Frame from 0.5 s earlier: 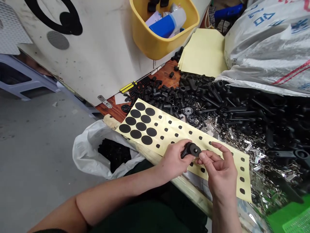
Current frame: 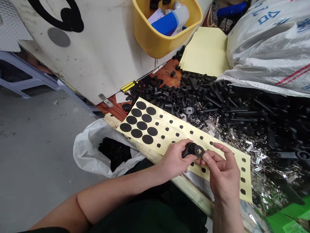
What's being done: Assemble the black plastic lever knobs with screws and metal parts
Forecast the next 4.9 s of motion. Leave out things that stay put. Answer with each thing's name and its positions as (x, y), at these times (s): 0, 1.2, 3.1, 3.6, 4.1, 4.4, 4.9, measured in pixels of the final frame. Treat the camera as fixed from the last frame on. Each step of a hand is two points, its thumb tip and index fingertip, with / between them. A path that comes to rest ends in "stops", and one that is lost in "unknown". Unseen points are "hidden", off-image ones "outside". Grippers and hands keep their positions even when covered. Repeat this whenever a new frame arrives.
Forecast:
slim black plastic stem: hidden hidden hidden (203, 126) (211, 158) (223, 152) (222, 163)
short black plastic sleeve: hidden hidden hidden hidden hidden (199, 96) (214, 159)
left hand: (195, 156)/(196, 146) (195, 152)/(197, 147) (131, 169)/(143, 159) (168, 133)/(173, 134) (197, 97)/(195, 91) (197, 102)/(198, 101) (219, 165)/(214, 157)
right hand: (204, 154)/(214, 146) (199, 151)/(209, 145) (185, 118)/(180, 119) (206, 128)/(205, 123) (220, 154)/(214, 152) (234, 155)/(229, 149) (229, 167)/(226, 161)

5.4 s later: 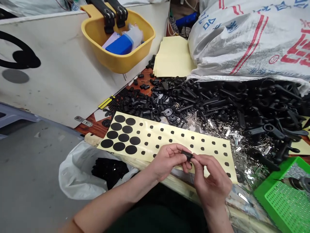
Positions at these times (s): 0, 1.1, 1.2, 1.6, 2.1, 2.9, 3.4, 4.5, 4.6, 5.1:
short black plastic sleeve: (186, 155) (184, 154) (184, 155) (184, 155) (183, 154) (183, 154) (181, 151) (183, 156) (183, 156) (181, 152)
left hand: (191, 157)/(191, 154) (188, 157)/(187, 154) (187, 157)/(187, 154) (186, 159)/(187, 155) (186, 158)/(187, 155) (185, 156)/(186, 155) (185, 153)/(185, 151) (185, 159)/(187, 155) (185, 160)/(187, 156) (185, 153)/(184, 150)
right hand: (195, 160)/(193, 159) (193, 158)/(190, 162) (194, 158)/(190, 161) (193, 158)/(191, 163) (194, 158)/(188, 160) (193, 157)/(188, 159) (190, 155)/(187, 156) (189, 156)/(188, 162) (191, 156)/(189, 160) (190, 155)/(185, 153)

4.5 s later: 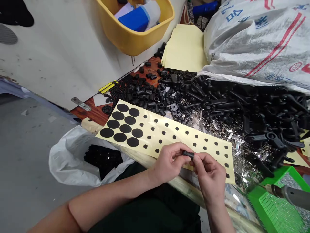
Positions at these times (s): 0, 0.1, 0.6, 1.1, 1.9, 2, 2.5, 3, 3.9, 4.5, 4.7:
slim black plastic stem: (193, 156) (192, 156) (192, 152) (193, 150) (192, 151) (193, 150) (189, 150) (164, 137) (159, 148) stops
short black plastic sleeve: (188, 155) (188, 155) (187, 150) (187, 149) (186, 150) (187, 149) (182, 148) (160, 135) (152, 145) stops
small flat metal strip: hidden hidden hidden hidden hidden hidden hidden hidden (225, 161) (227, 168) (237, 166)
round black plastic cap: hidden hidden hidden hidden hidden hidden hidden hidden hidden (207, 106) (218, 124)
left hand: (189, 158)/(193, 154) (189, 158)/(192, 154) (191, 152)/(189, 149) (191, 152)/(188, 148) (191, 152)/(189, 149) (192, 153)/(190, 149) (185, 151)/(185, 146) (157, 133)/(163, 133) (205, 117)/(208, 117) (209, 112)/(211, 108) (219, 125)/(221, 120)
right hand: (194, 155)/(191, 161) (196, 155)/(193, 158) (195, 155)/(191, 151) (195, 153)/(196, 150) (195, 153)/(193, 155) (196, 153)/(195, 152) (198, 150)/(195, 152) (200, 127)/(200, 128) (236, 163)/(231, 158) (238, 171)/(232, 165) (248, 172)/(245, 165)

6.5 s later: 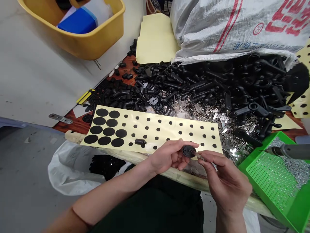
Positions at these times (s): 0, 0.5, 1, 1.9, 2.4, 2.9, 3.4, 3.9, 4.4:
left hand: (187, 144)/(198, 147) (192, 152)/(199, 150) (195, 152)/(195, 151) (195, 150)/(195, 149) (195, 150)/(194, 149) (194, 149)/(194, 148) (195, 152)/(195, 149) (192, 153)/(194, 148) (192, 152)/(194, 147)
right hand: (201, 162)/(203, 159) (202, 165)/(204, 162) (197, 161)/(199, 159) (197, 159)/(199, 155) (197, 158)/(198, 157) (196, 156)/(195, 155) (195, 155)/(195, 156) (197, 154)/(195, 157) (198, 154)/(196, 155)

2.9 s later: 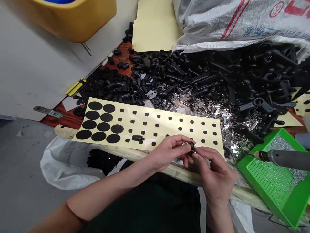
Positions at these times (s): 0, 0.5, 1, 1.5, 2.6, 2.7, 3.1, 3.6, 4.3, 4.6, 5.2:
slim black plastic stem: (143, 139) (143, 139) (143, 139) (143, 139) (143, 139) (143, 139) (143, 139) (141, 139) (184, 142) (185, 143) hidden
short black plastic sleeve: (137, 138) (137, 138) (137, 138) (137, 138) (137, 138) (137, 138) (137, 138) (138, 139) (177, 142) (179, 144) (179, 147)
small flat metal strip: (194, 150) (195, 151) hidden hidden hidden hidden hidden (174, 149) (188, 145) (188, 146) hidden
round black plastic cap: (192, 148) (192, 148) (192, 148) (191, 148) (192, 151) (192, 152) (193, 151) (181, 149) (196, 146) (194, 147) (186, 146)
left hand: (195, 147)/(195, 146) (197, 150)/(195, 146) (193, 151)/(195, 145) (194, 150)/(195, 145) (194, 154)/(196, 148) (194, 154)/(197, 148) (198, 154)/(197, 148) (139, 142)/(146, 134) (182, 147)/(174, 142) (181, 147)/(177, 144) (174, 148)/(178, 149)
right hand: (196, 154)/(196, 153) (196, 153)/(196, 154) (198, 152)/(196, 155) (199, 152)/(197, 153) (201, 154)/(198, 157) (202, 155)/(200, 157) (202, 154)/(199, 154) (187, 148)/(185, 148) (202, 148)/(201, 149) (199, 147)/(199, 148) (185, 149)/(189, 147)

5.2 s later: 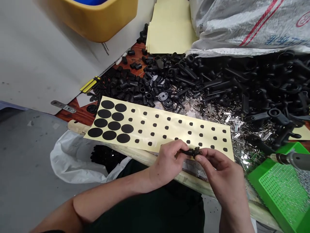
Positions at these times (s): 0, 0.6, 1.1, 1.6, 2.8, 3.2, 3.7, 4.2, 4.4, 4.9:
left hand: (183, 153)/(188, 154) (182, 154)/(188, 157) (191, 155)/(192, 157) (188, 156)/(191, 157) (189, 157)/(191, 156) (189, 157)/(189, 154) (191, 155)/(189, 150) (191, 156)/(189, 150) (193, 160)/(191, 154) (192, 159)/(191, 155)
right hand: (197, 155)/(199, 153) (197, 158)/(198, 150) (200, 159)/(201, 149) (198, 164)/(200, 154) (197, 162)/(196, 144) (195, 162)/(193, 140) (196, 159)/(199, 148) (197, 161)/(201, 144) (197, 161)/(196, 151) (196, 160)/(197, 152)

